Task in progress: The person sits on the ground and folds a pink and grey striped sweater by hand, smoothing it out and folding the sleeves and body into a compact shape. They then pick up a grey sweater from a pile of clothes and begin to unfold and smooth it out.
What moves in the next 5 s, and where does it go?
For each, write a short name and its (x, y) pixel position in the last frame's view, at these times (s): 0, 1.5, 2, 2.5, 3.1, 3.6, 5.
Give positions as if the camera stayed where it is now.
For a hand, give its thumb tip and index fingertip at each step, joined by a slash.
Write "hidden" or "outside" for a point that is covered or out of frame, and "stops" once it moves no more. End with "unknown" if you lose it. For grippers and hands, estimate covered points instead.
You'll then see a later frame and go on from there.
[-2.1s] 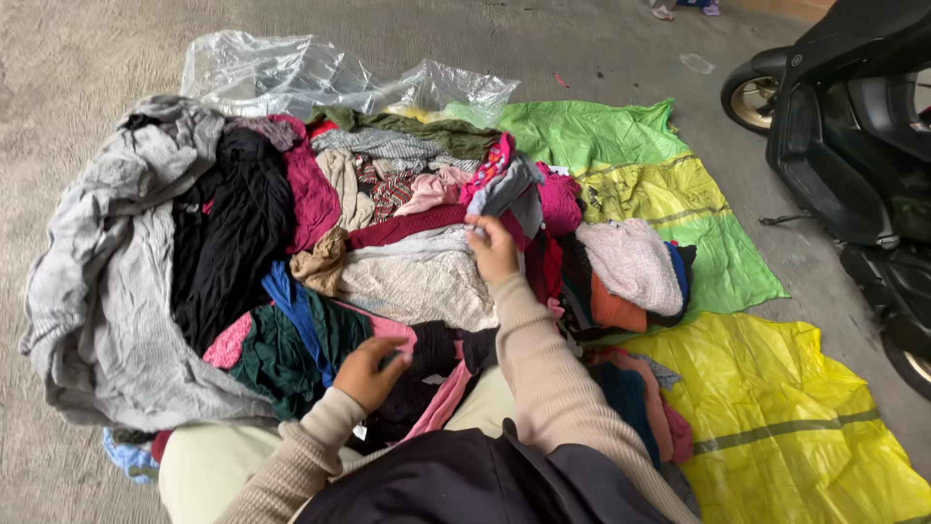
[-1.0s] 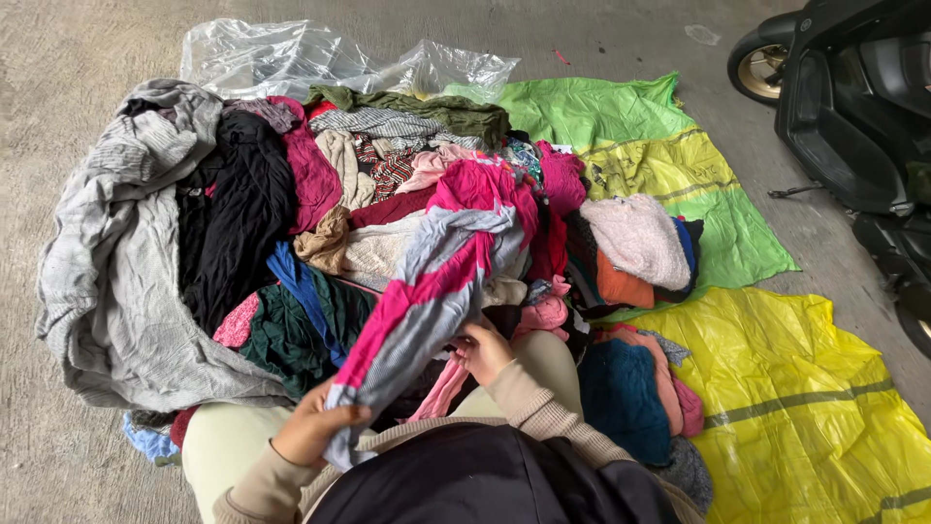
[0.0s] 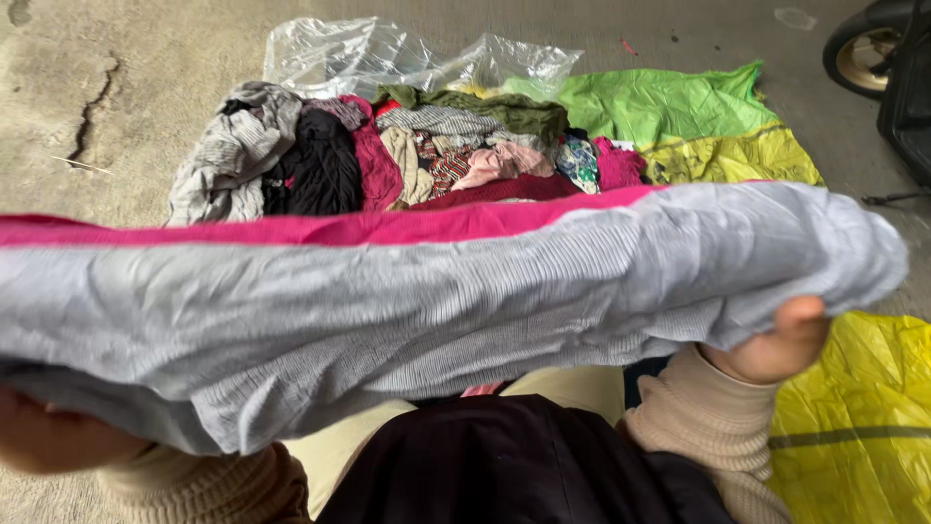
pink and grey striped sweater: (451, 298) hidden (357, 100) (368, 179) (399, 248) (396, 251) (405, 225)

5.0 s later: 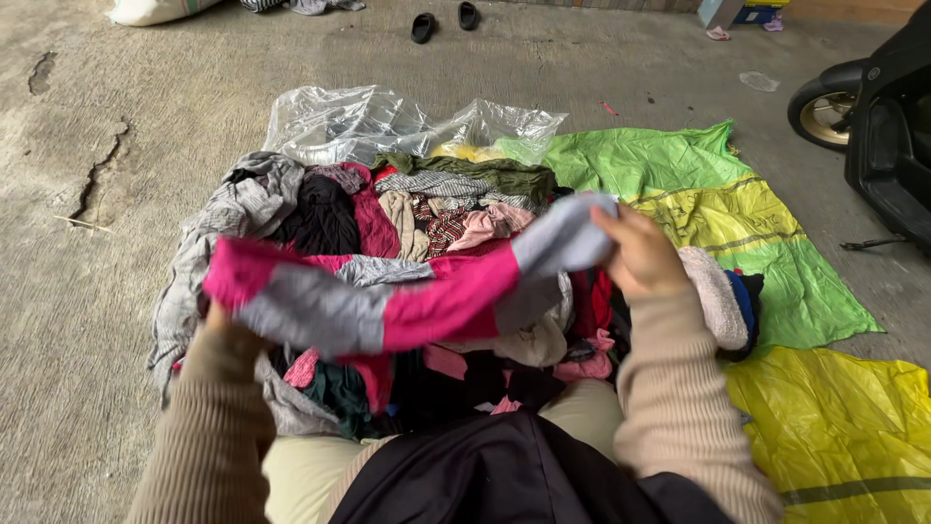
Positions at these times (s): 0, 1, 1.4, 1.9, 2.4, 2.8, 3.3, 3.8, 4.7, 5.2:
pink and grey striped sweater: (407, 298) (418, 267) (413, 268) (413, 268) (412, 266) (413, 272) (409, 268) (408, 271) (414, 278) (419, 267)
left hand: (242, 460)/(245, 420) (300, 376)/(293, 396) (309, 357)/(293, 363) (269, 290)/(259, 291) (316, 383)/(309, 396) (320, 448)/(315, 433) (274, 428)/(275, 429) (237, 434)/(232, 467) (226, 338)/(220, 336) (336, 283)/(315, 260)
right hand: (597, 206)/(587, 200) (573, 366)/(575, 363) (586, 371)/(596, 357) (517, 377)/(529, 328) (517, 379)/(532, 329) (519, 377)/(535, 326) (544, 366)/(537, 336) (566, 374)/(552, 377) (609, 319)/(618, 327) (456, 312)/(461, 278)

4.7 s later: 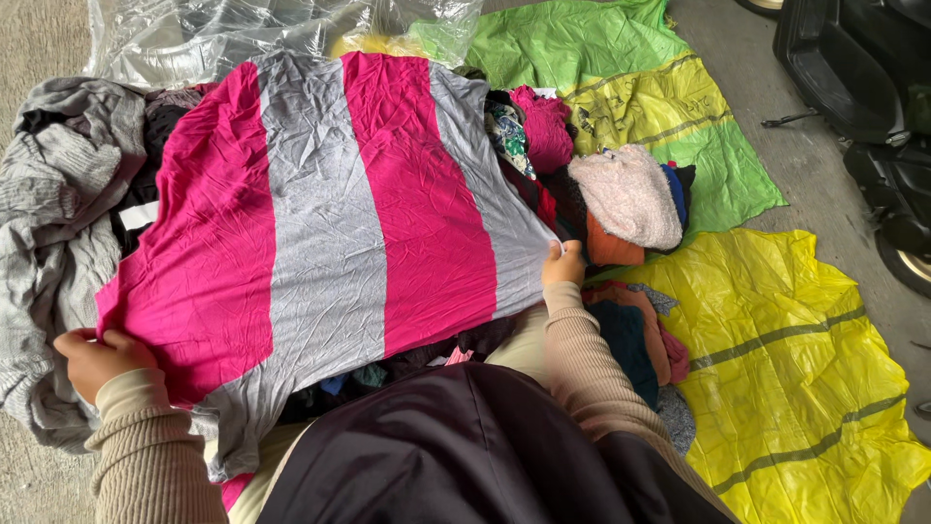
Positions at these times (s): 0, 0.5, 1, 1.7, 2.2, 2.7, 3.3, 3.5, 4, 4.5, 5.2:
pink and grey striped sweater: (332, 226) (334, 215) (337, 213) (340, 195) (346, 207) (340, 202) (336, 213) (334, 218) (339, 212) (344, 226) (333, 217)
left hand: (98, 338)/(89, 338) (230, 249)/(193, 223) (225, 190)/(173, 197) (170, 102)/(174, 107) (200, 118)/(182, 106) (237, 118)/(236, 81) (359, 251)/(319, 212) (291, 270)/(248, 239) (182, 295)/(127, 297) (123, 332)/(118, 338) (304, 316)/(257, 287)
right hand: (555, 239)/(563, 246) (389, 263)/(388, 223) (397, 263)/(400, 221) (403, 271)/(404, 227) (399, 268)/(405, 226) (400, 271)/(404, 231) (394, 269)/(399, 221) (416, 254)/(436, 207) (510, 259)/(528, 265) (553, 259)/(563, 271) (434, 272)/(451, 227)

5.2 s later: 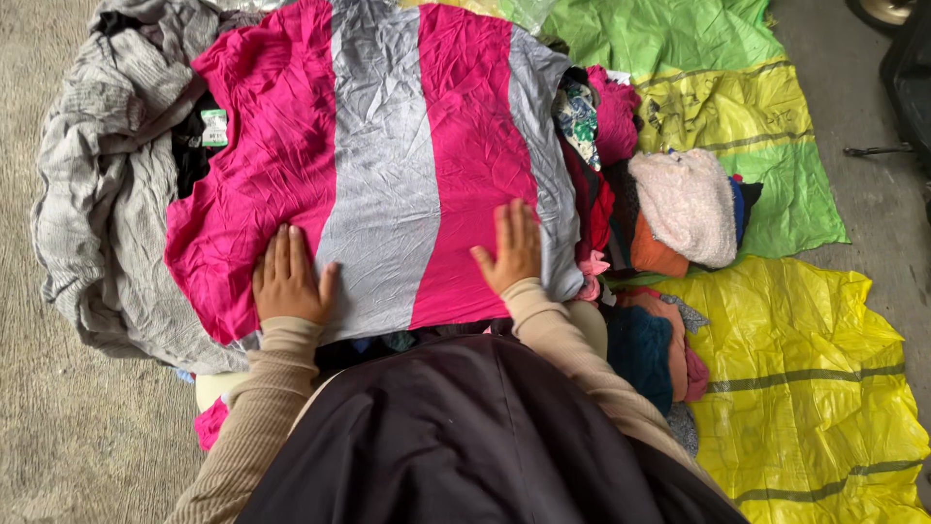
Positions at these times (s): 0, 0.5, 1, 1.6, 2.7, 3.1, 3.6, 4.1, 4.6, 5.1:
pink and grey striped sweater: (381, 172) (382, 173) (384, 167) (383, 162) (381, 147) (385, 165) (383, 163) (378, 176) (378, 185) (372, 184)
left hand: (336, 267)/(295, 229) (335, 264)/(285, 226) (379, 202)/(334, 162) (333, 103)/(274, 77) (301, 54)/(231, 6) (410, 148)/(378, 99) (302, 225)/(251, 188) (260, 282)/(196, 275) (174, 304)/(175, 310) (247, 303)/(233, 311)
right hand: (471, 246)/(499, 204) (528, 237)/(562, 211) (391, 223)/(400, 168) (447, 101)/(471, 71) (491, 56)/(522, 30) (433, 120)/(451, 82) (518, 193)/(555, 171) (548, 262)/(565, 273) (592, 278)/(594, 274) (572, 276)/(579, 274)

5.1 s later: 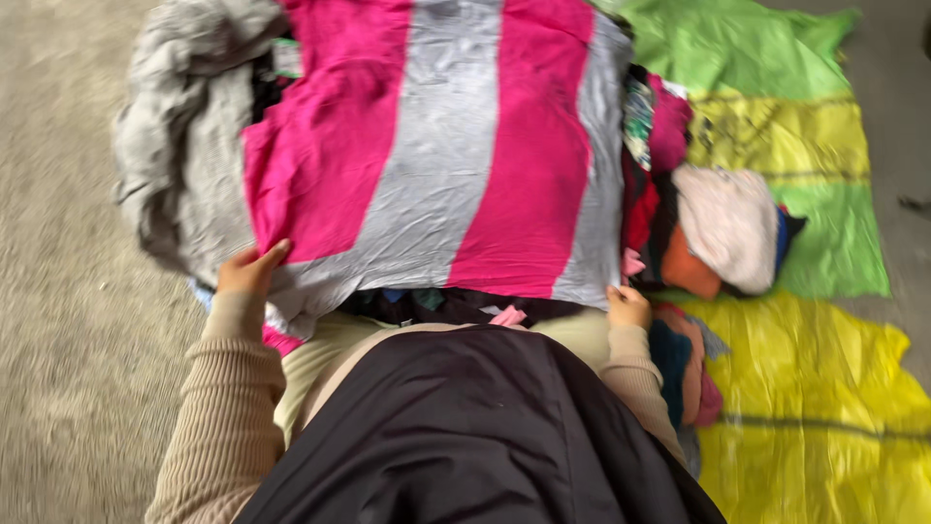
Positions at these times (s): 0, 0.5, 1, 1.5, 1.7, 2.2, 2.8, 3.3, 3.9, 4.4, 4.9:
pink and grey striped sweater: (433, 153) (438, 140) (448, 142) (445, 138) (442, 143) (437, 147) (433, 144) (441, 147) (441, 189) (445, 154) (456, 124)
left hand: (299, 240)/(284, 246) (248, 186)/(248, 192) (264, 164)/(255, 180) (235, 134)/(232, 142) (241, 137)/(236, 148) (280, 241)/(272, 245) (294, 261)/(269, 278) (289, 291)/(280, 294) (248, 395)/(229, 399) (231, 162)/(243, 163) (292, 168)/(265, 166)
right hand: (607, 282)/(614, 282) (475, 279)/(512, 199) (468, 282)/(516, 200) (464, 283)/(520, 206) (464, 283)/(520, 207) (464, 281)/(518, 201) (548, 257)/(612, 236) (604, 281)/(611, 283) (633, 347)/(635, 354) (675, 248)/(673, 238) (581, 248)/(610, 231)

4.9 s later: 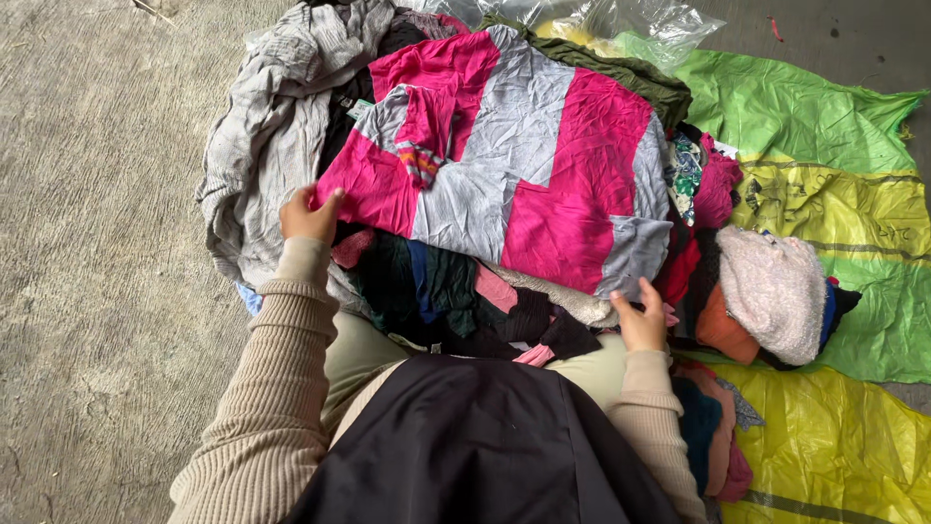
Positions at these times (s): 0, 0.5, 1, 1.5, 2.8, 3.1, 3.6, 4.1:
pink and grey striped sweater: (502, 163) (504, 159) (502, 182) (506, 178) (462, 174) (490, 172) (492, 178) (496, 180)
left hand: (346, 191)/(321, 187) (294, 220)/(272, 206) (364, 214)/(345, 176) (414, 132)/(393, 131) (435, 273)/(420, 221) (436, 266)/(412, 251) stops
right hand: (614, 291)/(644, 277) (647, 296)/(650, 280) (631, 288)/(645, 264) (602, 271)/(615, 239) (570, 184)/(557, 166) (570, 259)/(594, 235) (564, 247)/(584, 248) (571, 253)/(580, 270)

